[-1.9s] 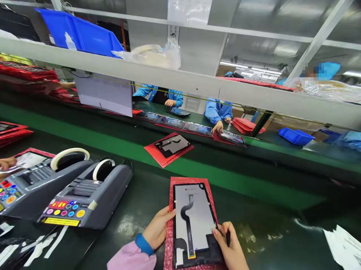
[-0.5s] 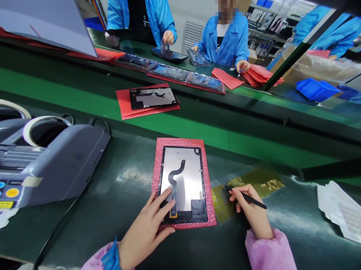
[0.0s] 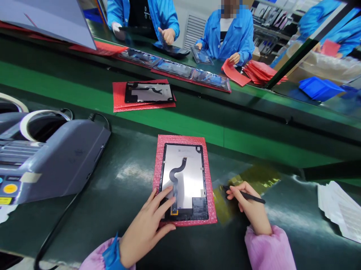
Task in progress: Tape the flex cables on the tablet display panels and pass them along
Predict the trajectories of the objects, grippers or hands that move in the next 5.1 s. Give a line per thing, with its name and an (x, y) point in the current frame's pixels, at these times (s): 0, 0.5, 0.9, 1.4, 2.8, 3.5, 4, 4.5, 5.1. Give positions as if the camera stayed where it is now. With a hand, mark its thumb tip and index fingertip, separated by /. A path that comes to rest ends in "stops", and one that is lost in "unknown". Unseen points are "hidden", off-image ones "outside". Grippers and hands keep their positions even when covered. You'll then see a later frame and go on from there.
black tweezers: (244, 195) (244, 197) (251, 200) (205, 231) (200, 233) (225, 241) (217, 231) (208, 221) (198, 183)
white tape strip: hidden hidden hidden hidden hidden hidden hidden (105, 214) (174, 188)
small yellow tape piece: hidden hidden (218, 195) (180, 214) (176, 215) stops
left hand: (170, 221)/(176, 199) (171, 221)/(176, 199) (171, 220)/(177, 200) (170, 226)/(178, 206) (170, 225)/(177, 205) (170, 224)/(182, 212) (66, 225)/(86, 211) (91, 229)/(102, 225) (157, 209)/(166, 195)
right hand: (230, 187)/(233, 194) (229, 191)/(232, 194) (236, 192)/(240, 201) (193, 219)/(194, 229) (185, 218)/(186, 228) (215, 217)/(213, 215) unknown

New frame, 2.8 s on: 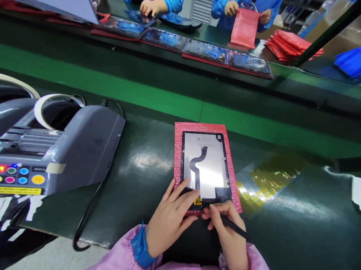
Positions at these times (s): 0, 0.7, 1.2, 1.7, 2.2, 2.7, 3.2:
black tweezers: (227, 221) (256, 230) (248, 221) (239, 211) (226, 172) (206, 165) (206, 156)
white tape strip: hidden hidden hidden (133, 203) (199, 177) (190, 166) (189, 165)
left hand: (193, 211)/(200, 193) (193, 211)/(204, 200) (97, 213)/(112, 198) (123, 218)/(131, 213) (182, 197)/(190, 183) (180, 191)/(192, 177) (184, 190)/(192, 176)
right hand: (210, 206)/(211, 215) (243, 206)/(239, 204) unknown

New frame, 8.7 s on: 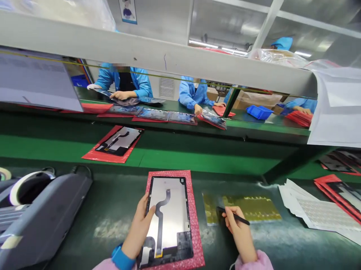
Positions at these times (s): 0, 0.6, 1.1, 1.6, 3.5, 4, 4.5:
black tweezers: (234, 216) (234, 219) (195, 268) outside (191, 268) (186, 258) (181, 249)
white tape strip: hidden hidden hidden hidden hidden outside (155, 268)
small yellow tape piece: hidden (211, 210) (168, 256) (161, 256) (164, 261) (164, 261) hidden
left hand: (155, 202)/(151, 193) (151, 233)/(151, 211) outside/(160, 240) (149, 269)/(161, 245) (134, 265)/(141, 238) outside outside/(160, 263)
right hand: (228, 208)/(225, 213) (223, 210)/(225, 222) (183, 257)/outside (173, 256)/outside (185, 256)/(184, 260) unknown

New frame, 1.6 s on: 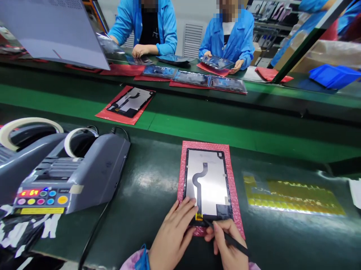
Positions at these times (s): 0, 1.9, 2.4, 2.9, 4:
black tweezers: (227, 237) (234, 237) (231, 230) (228, 222) (219, 161)
white tape strip: hidden hidden (42, 235) (200, 231) (204, 166)
left hand: (188, 224)/(199, 209) (176, 220)/(179, 199) (42, 245)/(55, 241) (194, 252)/(204, 227) (184, 212)/(195, 206)
right hand: (215, 223)/(213, 232) (229, 226)/(223, 226) unknown

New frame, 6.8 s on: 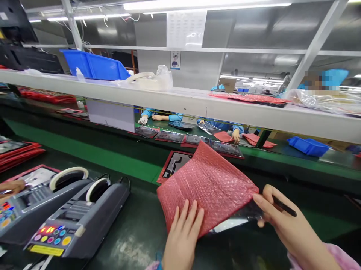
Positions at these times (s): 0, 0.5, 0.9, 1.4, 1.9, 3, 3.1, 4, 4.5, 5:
tablet display panel on red bubble sleeve: (210, 191) (184, 232) (184, 235) (187, 238) stops
black tweezers: (280, 204) (267, 266) outside outside outside outside outside outside (200, 268) (192, 247)
small yellow tape piece: hidden hidden (239, 249) (214, 267) outside outside outside outside stops
left hand: (192, 232)/(206, 214) (177, 239)/(170, 222) (165, 251)/(158, 225) outside/(178, 258) outside/(177, 258) outside/(178, 258) outside/(178, 256) outside/(173, 264) outside outside
right hand: (256, 193)/(272, 209) (259, 250)/(258, 256) (250, 258)/outside outside outside outside outside outside unknown

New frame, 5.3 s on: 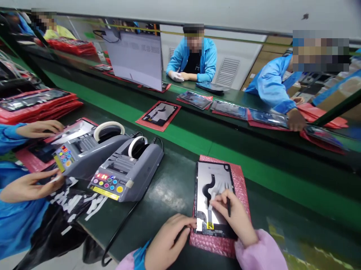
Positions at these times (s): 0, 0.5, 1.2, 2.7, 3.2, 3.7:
black tweezers: (228, 202) (220, 193) (252, 182) (222, 228) (220, 233) (293, 258)
white tape strip: (212, 200) (206, 191) hidden hidden hidden hidden
white tape strip: hidden hidden hidden (108, 195) (108, 205) (221, 237)
left hand: (188, 229)/(198, 226) (194, 219)/(209, 214) (197, 218)/(206, 204) unknown
right hand: (213, 202)/(227, 206) (205, 191)/(218, 195) (235, 174)/(246, 179) (222, 228)/(213, 224) (214, 229)/(210, 228) (294, 247)/(271, 224)

